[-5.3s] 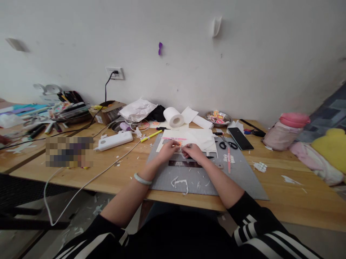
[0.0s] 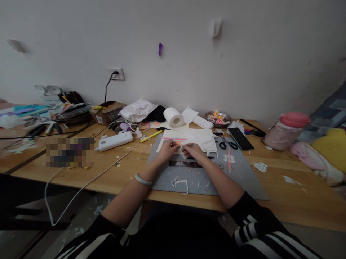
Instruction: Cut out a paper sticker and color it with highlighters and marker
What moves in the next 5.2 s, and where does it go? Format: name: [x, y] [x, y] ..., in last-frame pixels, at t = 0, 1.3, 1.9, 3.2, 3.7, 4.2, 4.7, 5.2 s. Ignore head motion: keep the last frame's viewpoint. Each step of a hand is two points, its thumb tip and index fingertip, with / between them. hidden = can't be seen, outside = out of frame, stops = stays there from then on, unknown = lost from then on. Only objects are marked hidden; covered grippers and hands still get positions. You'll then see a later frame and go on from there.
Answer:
left hand: [179, 144]/[178, 144] [180, 145]/[179, 144] [182, 146]/[182, 145] [179, 142]/[180, 142] [178, 141]/[180, 142] [176, 139]/[178, 140] stops

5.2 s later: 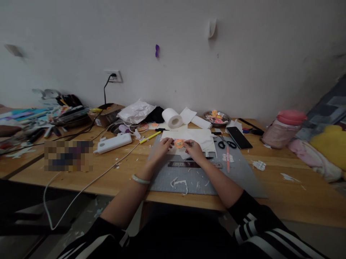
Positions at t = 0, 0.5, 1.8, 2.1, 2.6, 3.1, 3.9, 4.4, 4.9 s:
small orange paper sticker: [179, 144] [176, 147] [177, 155] stops
black-handled scissors: [225, 142] [225, 142] [225, 142] [225, 142] [225, 142] [225, 143] [224, 143] [230, 131] [200, 131]
left hand: [173, 139]/[174, 139] [177, 143]/[178, 143] [165, 144]/[163, 142] [167, 146]/[163, 142] [165, 146]/[162, 142] [167, 148]/[161, 144] [165, 147]/[161, 143] [164, 145]/[161, 142] [164, 141]/[162, 140]
right hand: [181, 143]/[181, 143] [184, 150]/[185, 149] [183, 152]/[184, 152] [183, 153]/[184, 152] [183, 153]/[185, 152] [204, 139]/[206, 138] [223, 142]/[225, 142] [228, 130]/[228, 130] [201, 129]/[195, 131]

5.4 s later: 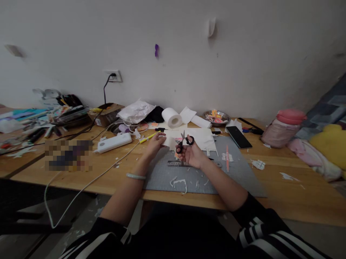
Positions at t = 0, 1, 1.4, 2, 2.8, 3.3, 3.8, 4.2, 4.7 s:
black-handled scissors: [184, 141] [175, 150] [175, 149] [175, 150] [175, 150] [175, 151] [175, 151] [176, 150] [177, 149]
left hand: [167, 136]/[167, 135] [167, 136]/[168, 135] [168, 136]/[169, 136] [170, 137]/[171, 137] [171, 138]/[172, 137] [170, 138]/[171, 136] [170, 138]/[171, 136] [170, 137]/[172, 137] [168, 148]/[175, 140]
right hand: [187, 136]/[176, 147] [174, 147]/[173, 162] [174, 147]/[174, 163] [173, 149]/[172, 161] [172, 150]/[172, 161] [171, 152]/[171, 160] [171, 153]/[171, 160] [173, 151]/[173, 160] [175, 148]/[176, 157]

